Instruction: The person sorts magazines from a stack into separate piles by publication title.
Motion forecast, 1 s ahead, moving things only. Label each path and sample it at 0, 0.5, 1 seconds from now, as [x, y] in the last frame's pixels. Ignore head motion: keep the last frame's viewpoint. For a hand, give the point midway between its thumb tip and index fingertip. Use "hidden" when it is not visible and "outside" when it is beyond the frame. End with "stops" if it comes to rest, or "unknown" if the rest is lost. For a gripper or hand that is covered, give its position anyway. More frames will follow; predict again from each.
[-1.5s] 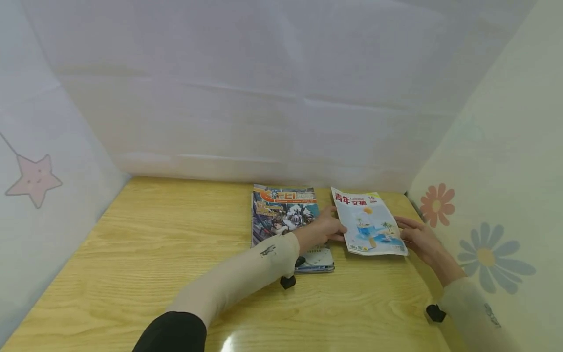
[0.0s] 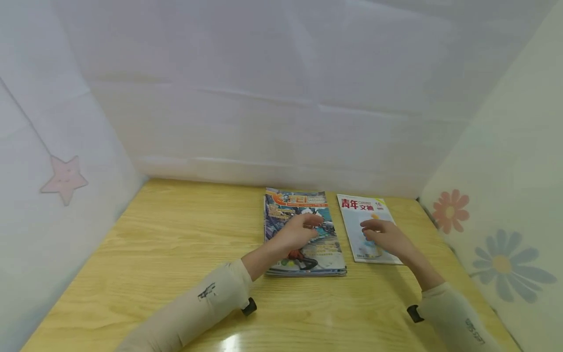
left hand: [314, 226] [286, 219] [261, 216]
right hand: [355, 228] [333, 224] [331, 234]

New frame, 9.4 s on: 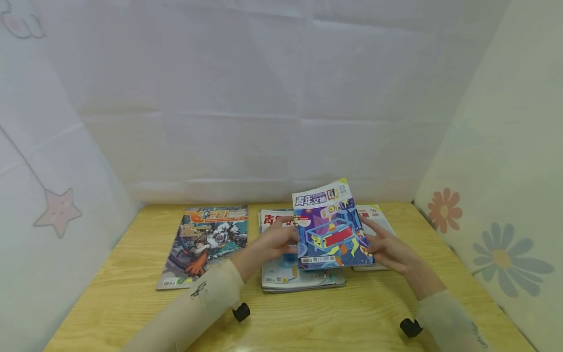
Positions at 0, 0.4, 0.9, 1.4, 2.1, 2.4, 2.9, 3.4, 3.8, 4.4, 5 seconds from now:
purple illustrated magazine: [330, 225] [354, 229] [370, 225] [371, 229] [375, 234] stops
white magazine with red title and beach cover: [292, 252] [292, 252] [292, 252] [292, 252] [292, 252] [292, 252] [292, 252] [292, 252] [292, 252] [289, 241] [297, 242]
left hand: [289, 228] [313, 230] [334, 232] [339, 237] [339, 233] [327, 226] [291, 222] [265, 227] [257, 228] [256, 232] [264, 235]
right hand: [355, 232] [378, 234] [393, 229] [394, 233] [389, 229] [371, 228] [341, 228] [323, 233] [320, 241] [320, 246] [320, 247]

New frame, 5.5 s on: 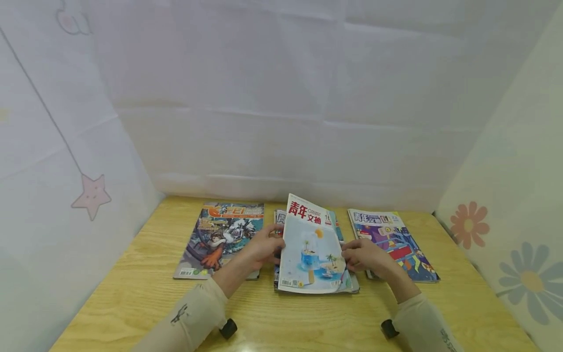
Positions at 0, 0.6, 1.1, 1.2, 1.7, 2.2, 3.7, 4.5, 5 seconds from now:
white magazine with red title and beach cover: [312, 243] [314, 235] [312, 222] [313, 222] [324, 229] [362, 236] [390, 244] stops
left hand: [278, 235] [277, 223] [272, 217] [272, 217] [283, 222] [324, 228] [355, 242] [318, 232] [289, 234]
right hand: [335, 250] [336, 241] [339, 228] [340, 229] [350, 235] [385, 243] [419, 244] [379, 237] [348, 241]

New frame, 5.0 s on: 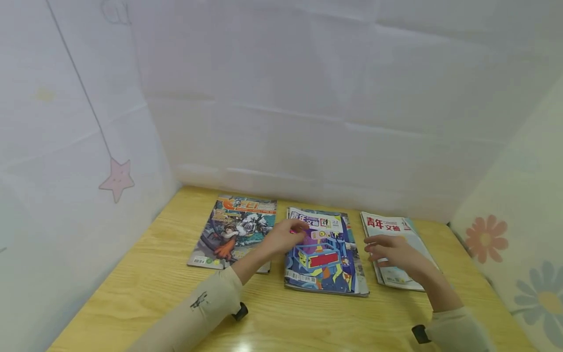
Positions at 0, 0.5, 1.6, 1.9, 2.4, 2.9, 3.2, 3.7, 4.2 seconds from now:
purple illustrated magazine: [319, 249] [319, 249] [320, 249] [324, 247] [320, 243] [323, 222] [321, 214] [323, 216] [330, 218]
left hand: [301, 232] [283, 234] [284, 235] [293, 226] [286, 227] [288, 210] [282, 207] [283, 209] [290, 214]
right hand: [361, 243] [346, 248] [346, 252] [345, 251] [345, 251] [339, 239] [344, 229] [347, 232] [355, 235]

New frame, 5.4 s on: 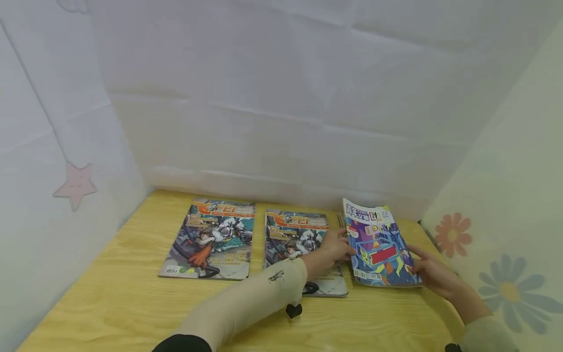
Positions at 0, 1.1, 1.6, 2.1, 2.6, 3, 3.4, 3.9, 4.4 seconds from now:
left hand: [344, 239] [349, 241] [333, 236] [307, 240] [284, 239] [265, 239] [261, 239] stops
right hand: [400, 256] [409, 256] [380, 248] [351, 248] [335, 250] [330, 252] [332, 260] stops

